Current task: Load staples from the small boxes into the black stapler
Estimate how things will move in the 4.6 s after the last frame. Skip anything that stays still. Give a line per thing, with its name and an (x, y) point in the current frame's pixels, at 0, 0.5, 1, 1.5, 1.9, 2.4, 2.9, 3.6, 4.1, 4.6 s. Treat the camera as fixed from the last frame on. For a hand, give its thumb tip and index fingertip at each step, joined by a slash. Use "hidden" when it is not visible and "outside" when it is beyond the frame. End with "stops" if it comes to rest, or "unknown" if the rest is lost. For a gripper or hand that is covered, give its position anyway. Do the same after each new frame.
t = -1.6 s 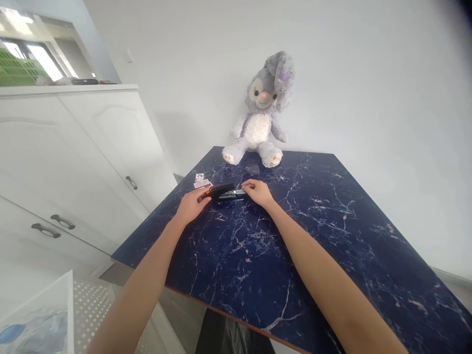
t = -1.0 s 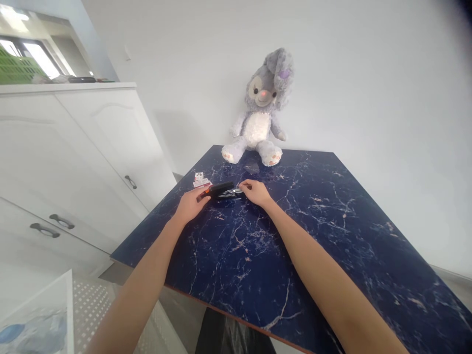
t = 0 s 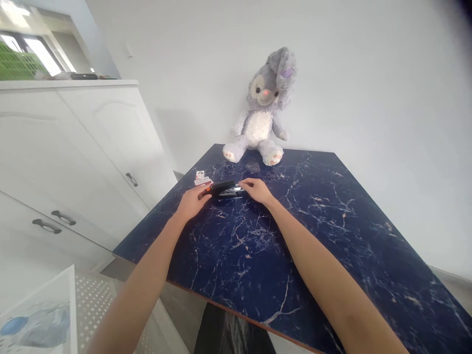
right hand: (240, 185)/(238, 186) (240, 189)/(238, 189) (242, 188)/(238, 188) (242, 186)/(239, 187) (250, 179)/(250, 178) (247, 183)/(246, 180) (241, 189)/(238, 189) (249, 189)/(248, 183) (232, 201)/(234, 181) (232, 200)/(234, 180)

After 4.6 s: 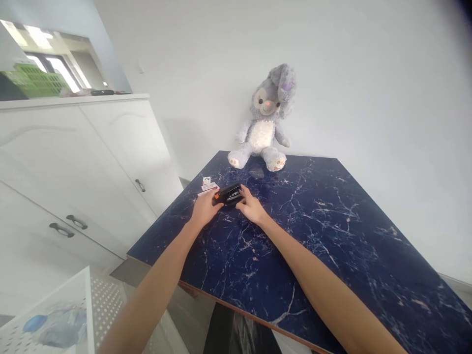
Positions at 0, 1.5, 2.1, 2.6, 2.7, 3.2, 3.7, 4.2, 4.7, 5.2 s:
black stapler with orange button: (229, 195) (235, 194) (234, 194) (234, 194) (235, 195) (234, 194) (235, 195) (236, 197) (235, 196) (242, 198)
red and white staple box: (208, 191) (216, 187) (213, 188) (202, 185) (205, 190) (210, 193) (216, 196) (213, 200) (220, 200) (233, 203)
red and white staple box: hidden (214, 197) (214, 197) (214, 197) (214, 197) (214, 197) (212, 201) (211, 206) (219, 207) (233, 211)
left hand: (224, 204)/(221, 189) (217, 196)/(216, 192) (211, 191)/(211, 188) (201, 188)/(200, 184) (202, 190)/(201, 187) (207, 193)/(206, 192) (216, 207)/(220, 193) (214, 212)/(219, 193) (219, 214)/(225, 190) (234, 219)/(238, 189)
right hand: (238, 204)/(241, 184) (242, 205)/(241, 193) (242, 205)/(241, 193) (242, 205)/(241, 194) (242, 205)/(241, 194) (242, 205)/(241, 194) (242, 205)/(241, 194) (242, 203)/(241, 193) (242, 199)/(242, 192) (243, 211)/(243, 190)

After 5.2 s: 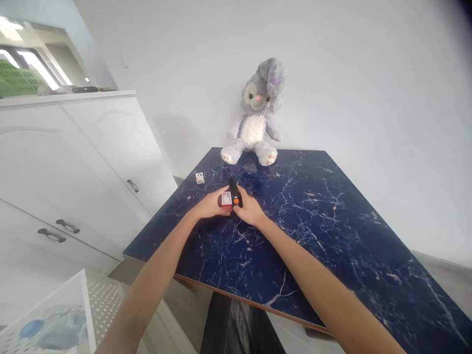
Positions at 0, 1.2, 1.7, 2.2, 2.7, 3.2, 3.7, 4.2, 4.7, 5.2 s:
black stapler with orange button: (235, 194) (236, 188) (235, 190) (234, 191) (234, 189) (235, 190) (233, 189) (232, 189) (226, 192) (226, 192)
red and white staple box: (226, 199) (213, 186) (212, 185) (212, 185) (212, 184) (212, 184) (212, 184) (212, 184) (199, 183) (199, 175)
red and white staple box: (226, 206) hidden hidden hidden hidden hidden hidden hidden (208, 186) (208, 186)
left hand: (228, 213)/(231, 185) (216, 195)/(214, 181) (216, 193)/(204, 176) unknown
right hand: (237, 206)/(236, 185) (236, 195)/(241, 192) (242, 196)/(241, 192) (255, 194)/(245, 194) (257, 193)/(249, 192) (254, 193)/(245, 194) (257, 184)/(252, 183) (240, 193)/(237, 193) (243, 189)/(242, 185) (240, 180)/(240, 175)

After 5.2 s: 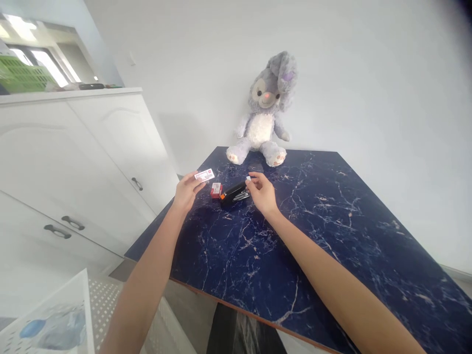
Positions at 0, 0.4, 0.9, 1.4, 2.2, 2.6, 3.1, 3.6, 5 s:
red and white staple box: (204, 175) (199, 190) stops
red and white staple box: (216, 188) (216, 188) (207, 176) (224, 185) (223, 187) (227, 187) (234, 189) (232, 182) hidden
left hand: (202, 179)/(199, 175) (194, 185)/(196, 183) (208, 178)/(209, 177) (217, 184)/(221, 175) (220, 186)/(218, 183) (222, 188)/(222, 183) (226, 191)/(227, 185) (223, 187)/(224, 181) (229, 205)/(230, 189)
right hand: (248, 182)/(247, 176) (241, 183)/(239, 179) (239, 184)/(238, 177) (237, 186)/(234, 181) (239, 178)/(238, 177) (239, 179)/(241, 183) (245, 181)/(242, 183) (249, 176)/(248, 172) (242, 199)/(246, 183)

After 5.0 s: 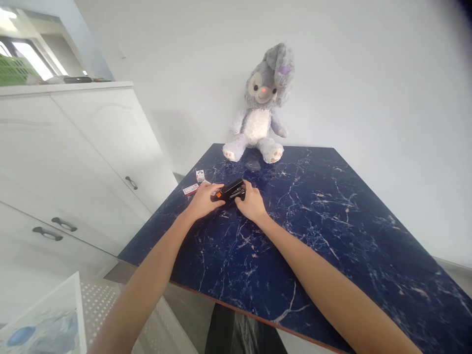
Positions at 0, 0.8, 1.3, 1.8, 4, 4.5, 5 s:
black stapler with orange button: (229, 192) (227, 190) (228, 189) (228, 188) (283, 214) (298, 220) (309, 223)
red and white staple box: (190, 190) (199, 190) hidden hidden (229, 212) stops
left hand: (226, 204)/(226, 187) (204, 194)/(207, 183) (205, 174)/(205, 170) unknown
right hand: (239, 197)/(243, 181) (234, 202)/(239, 182) (234, 201)/(237, 183) (234, 201)/(236, 183) outside (294, 221)/(292, 218) (304, 221)/(298, 215)

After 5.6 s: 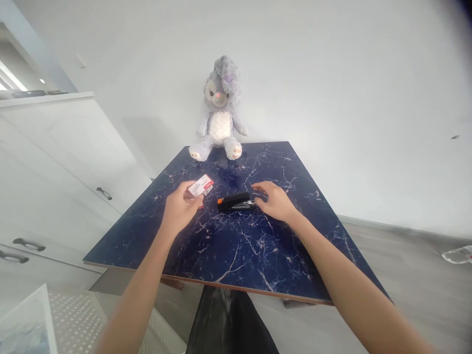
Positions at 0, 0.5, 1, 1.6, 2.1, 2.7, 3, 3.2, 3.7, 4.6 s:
red and white staple box: (201, 186) (241, 191) (241, 193) (229, 185) (231, 189) (240, 188) (242, 187) (245, 192) (248, 219) (248, 219)
left hand: (204, 195)/(201, 182) (231, 194)/(238, 183) (231, 194)/(236, 186) (224, 185)/(223, 181) (227, 185)/(227, 184) (228, 186)/(231, 183) (231, 188)/(234, 184) (239, 195)/(241, 190) (242, 205)/(243, 207) (232, 200)/(234, 197)
right hand: (258, 198)/(252, 188) (247, 199)/(245, 183) (245, 202)/(243, 184) (250, 195)/(247, 183) (252, 189)/(251, 189) (257, 183)/(253, 186) (257, 183)/(254, 182) (251, 188)/(249, 186) (258, 185)/(263, 183) (254, 203)/(252, 203)

